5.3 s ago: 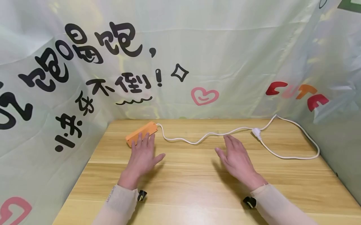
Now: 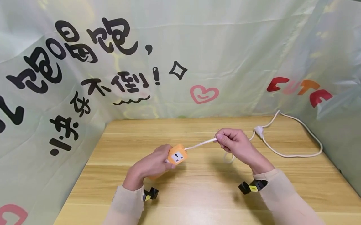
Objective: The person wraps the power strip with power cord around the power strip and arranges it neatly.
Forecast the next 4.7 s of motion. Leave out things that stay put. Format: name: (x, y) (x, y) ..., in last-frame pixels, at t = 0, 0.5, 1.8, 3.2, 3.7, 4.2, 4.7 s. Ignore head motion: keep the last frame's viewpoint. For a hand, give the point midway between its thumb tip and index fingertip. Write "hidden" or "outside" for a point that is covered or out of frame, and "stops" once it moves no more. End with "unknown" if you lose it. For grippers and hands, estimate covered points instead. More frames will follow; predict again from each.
orange power strip with white cord: (171, 159) (168, 154) (175, 152) (174, 155) (176, 165) (181, 179) (181, 174)
left hand: (177, 160) (177, 154) (182, 155) (177, 156) (178, 168) (181, 183) (180, 178)
right hand: (220, 140) (217, 162) (190, 159) (199, 167) (205, 162) (207, 163) (200, 157)

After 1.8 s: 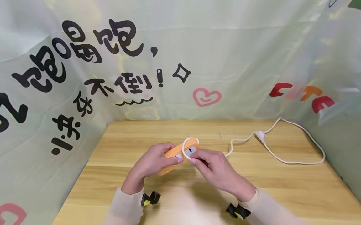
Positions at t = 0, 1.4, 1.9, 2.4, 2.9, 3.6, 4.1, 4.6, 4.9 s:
orange power strip with white cord: (177, 155) (177, 157) (179, 167) (183, 182) (183, 177) (175, 144) (172, 140) (170, 142) (166, 141)
left hand: (184, 157) (179, 159) (181, 170) (184, 186) (182, 181) (176, 152) (174, 143) (172, 144) (170, 144)
right hand: (193, 162) (201, 170) (207, 165) (209, 167) (202, 160) (191, 151) (192, 153) (197, 155) (195, 157)

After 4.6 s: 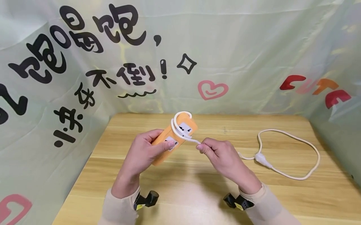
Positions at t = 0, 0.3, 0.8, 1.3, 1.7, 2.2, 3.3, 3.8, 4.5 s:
orange power strip with white cord: (174, 137) (170, 136) (173, 142) (180, 154) (184, 160) (193, 176) (184, 149) (178, 141) (176, 137)
left hand: (176, 140) (175, 139) (176, 144) (180, 157) (187, 164) (191, 181) (186, 157) (180, 149) (178, 141)
right hand: (202, 152) (200, 153) (207, 148) (213, 149) (212, 146) (214, 146) (202, 148) (199, 155) (200, 156)

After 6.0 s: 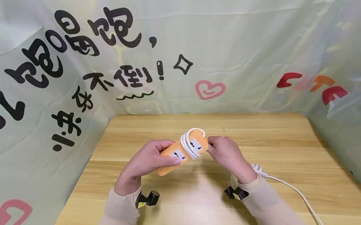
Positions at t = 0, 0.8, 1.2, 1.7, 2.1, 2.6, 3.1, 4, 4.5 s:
orange power strip with white cord: (182, 152) (191, 176) (192, 173) (188, 164) (182, 151) (176, 141) (173, 137) stops
left hand: (183, 157) (190, 184) (190, 180) (189, 171) (185, 159) (177, 149) (175, 144) stops
right hand: (209, 149) (208, 150) (207, 146) (202, 145) (199, 146) (193, 156) (191, 156) (200, 154) (199, 149)

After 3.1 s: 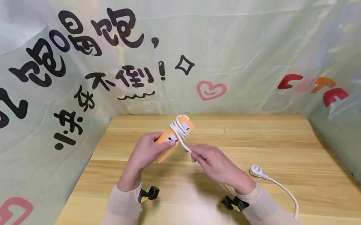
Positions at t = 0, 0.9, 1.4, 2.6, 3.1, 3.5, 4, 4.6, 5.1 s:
orange power strip with white cord: (174, 137) (173, 138) (172, 139) (184, 167) (191, 175) (189, 171) (184, 155) (181, 142) (177, 136)
left hand: (176, 144) (175, 143) (174, 145) (183, 173) (188, 180) (188, 176) (185, 162) (183, 149) (179, 142)
right hand: (192, 156) (201, 154) (200, 149) (207, 152) (204, 156) (200, 156) (198, 154) (196, 156) (195, 152)

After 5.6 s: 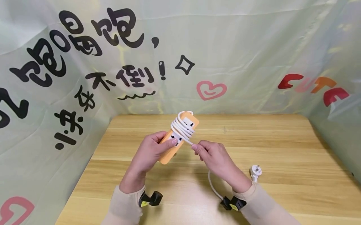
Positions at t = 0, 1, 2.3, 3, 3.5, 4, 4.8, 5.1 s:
orange power strip with white cord: (178, 136) (176, 137) (193, 174) (187, 161) (181, 141) (181, 136) (177, 134) (181, 143)
left hand: (180, 141) (177, 143) (188, 180) (186, 166) (181, 149) (182, 142) (178, 140) (182, 148)
right hand: (197, 151) (203, 149) (207, 156) (198, 156) (196, 156) (197, 154) (201, 150) (206, 150)

